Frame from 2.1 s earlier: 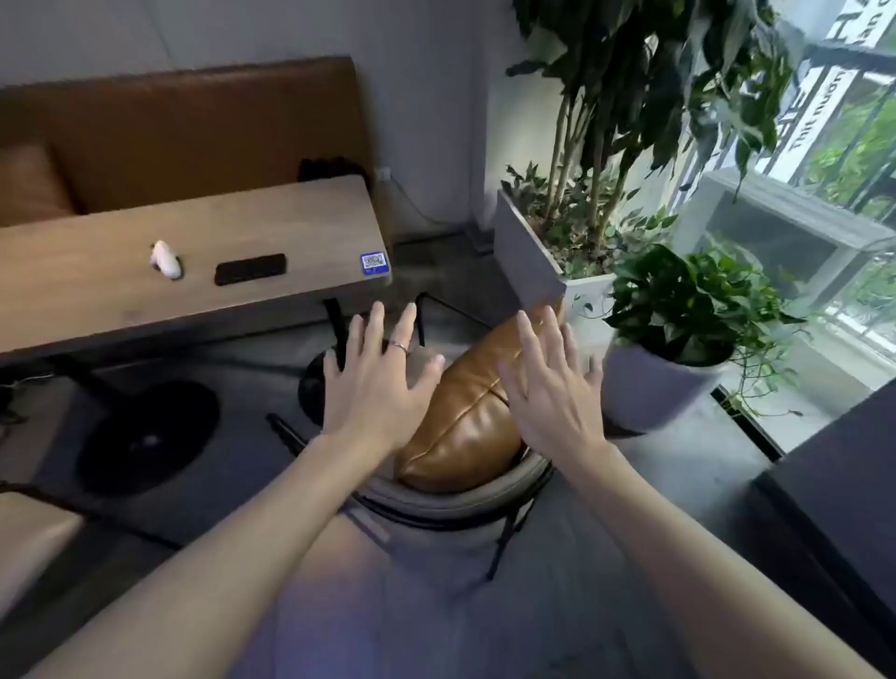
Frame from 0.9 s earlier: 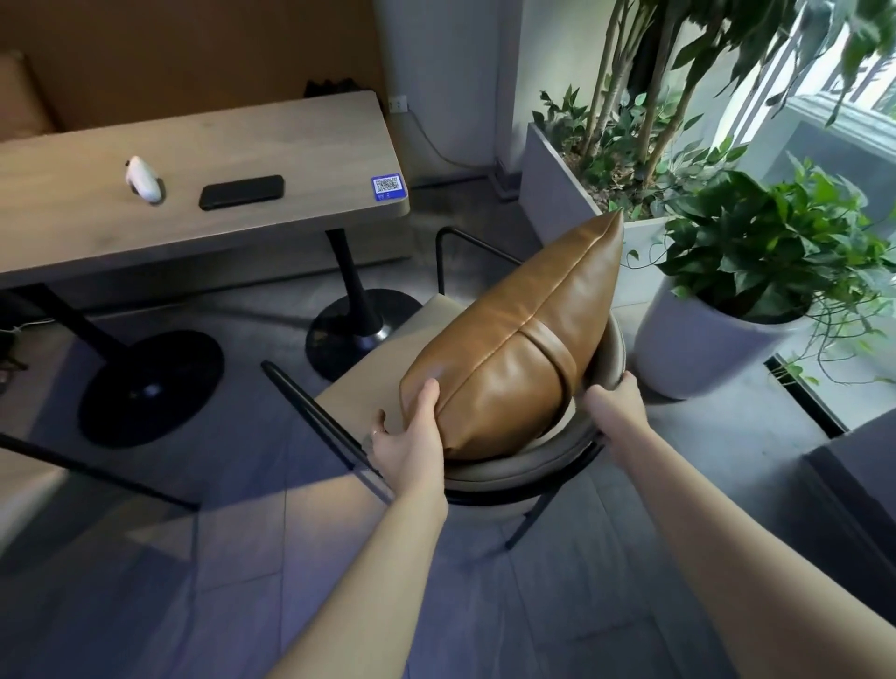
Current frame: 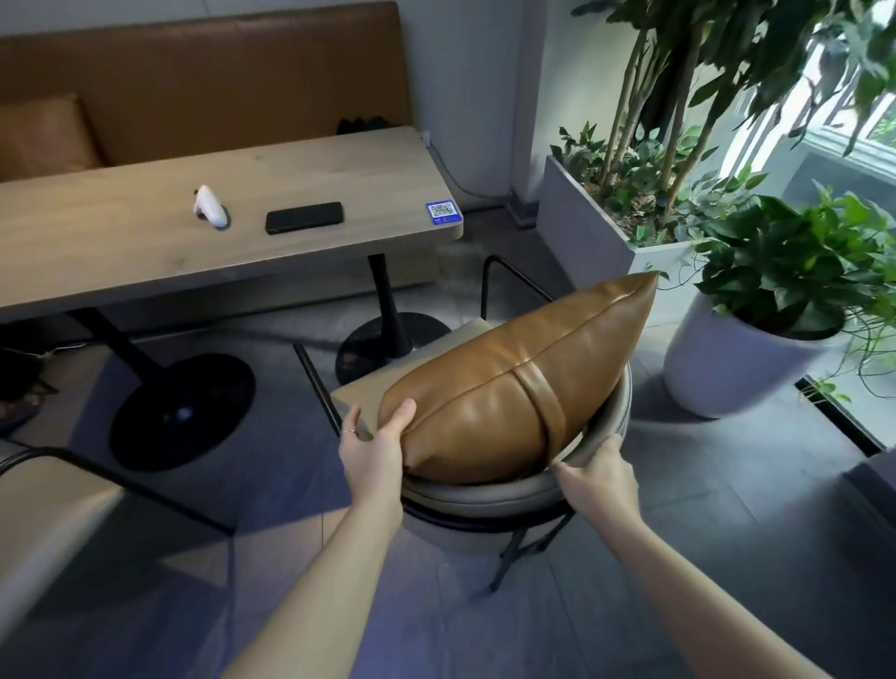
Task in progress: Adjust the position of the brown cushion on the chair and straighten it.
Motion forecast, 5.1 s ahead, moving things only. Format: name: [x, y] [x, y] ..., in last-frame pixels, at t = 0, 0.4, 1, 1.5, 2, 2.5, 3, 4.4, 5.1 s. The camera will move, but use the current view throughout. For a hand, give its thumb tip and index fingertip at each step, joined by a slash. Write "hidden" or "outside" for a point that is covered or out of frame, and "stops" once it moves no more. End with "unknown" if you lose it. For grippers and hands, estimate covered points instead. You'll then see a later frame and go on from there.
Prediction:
brown leather cushion: [515, 385] [428, 396] [367, 368] [367, 363] [345, 347] [334, 343] [328, 346] [320, 348] [367, 342]
beige chair with black metal frame: [476, 455] [411, 465] [361, 447] [379, 444] [367, 425] [368, 427] [366, 432] [362, 435] [382, 398]
left hand: [411, 393]/[360, 394] [292, 382]/[258, 375] [264, 370]/[225, 324] [357, 460]/[343, 362] [327, 450]/[332, 347] [431, 381]/[403, 285] [437, 391]/[410, 295] [443, 390]/[416, 295] [362, 331]/[345, 317]
right hand: [555, 462]/[606, 448] [425, 471]/[514, 459] [354, 442]/[439, 431] [400, 428]/[463, 413] [390, 400]/[457, 392] [443, 359]/[481, 333] [445, 360]/[475, 337] [445, 356]/[480, 336] [409, 303]/[420, 308]

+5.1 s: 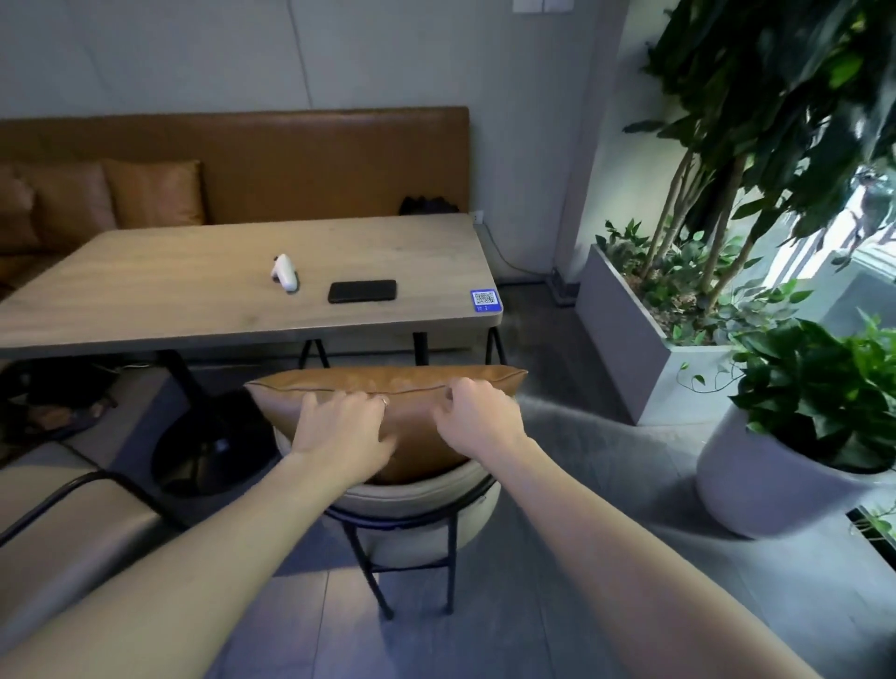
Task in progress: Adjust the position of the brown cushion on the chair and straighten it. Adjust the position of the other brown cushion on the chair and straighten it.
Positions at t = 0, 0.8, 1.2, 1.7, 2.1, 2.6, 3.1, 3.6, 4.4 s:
brown leather cushion: [399, 413] [266, 479] stops
brown leather cushion: hidden outside outside outside outside outside outside outside [10, 507]
beige chair with black metal frame: [63, 539] [63, 539] [63, 539] [63, 539] [63, 539] [63, 539] [60, 581] [71, 573] [151, 542]

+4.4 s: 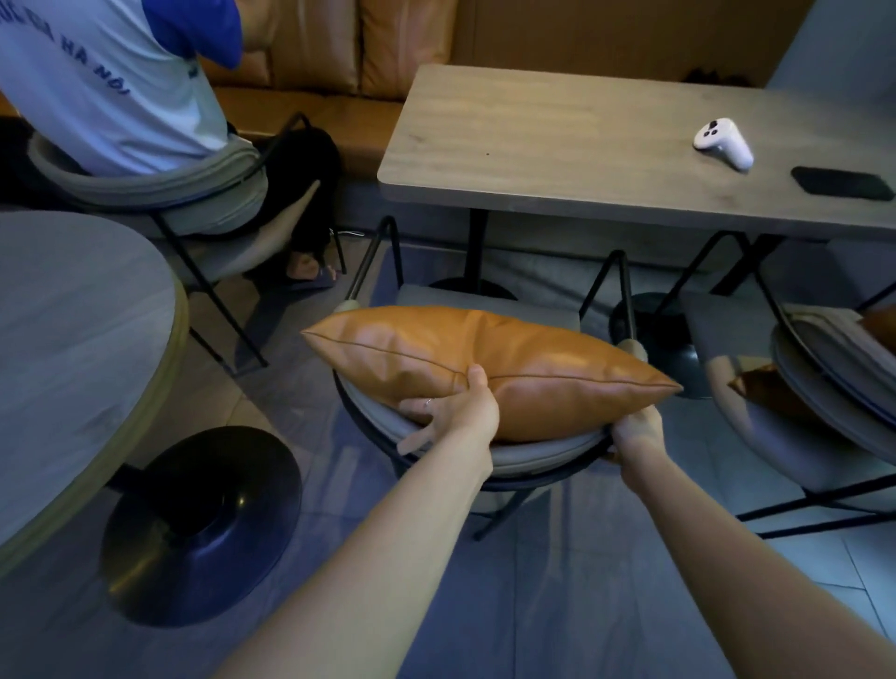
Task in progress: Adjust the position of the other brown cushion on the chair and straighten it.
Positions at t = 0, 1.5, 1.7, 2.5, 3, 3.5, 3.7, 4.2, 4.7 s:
brown leather cushion: [490, 371] [510, 350] [508, 348] [499, 344] [495, 345] [493, 346] [487, 344] stops
beige chair with black metal frame: [490, 420] [522, 414] [521, 414] [517, 410] stops
left hand: [467, 360]/[393, 410] [410, 317]/[377, 339] [407, 320]/[376, 336] [403, 322]/[383, 340] [398, 331]/[378, 349] stops
right hand: [608, 380]/[604, 387] [397, 442]/[422, 418] [428, 445]/[424, 421] [392, 411]/[406, 392] [383, 403]/[404, 385] [383, 405]/[404, 387] [387, 402]/[403, 382] [389, 401]/[406, 385] [391, 404]/[410, 388]

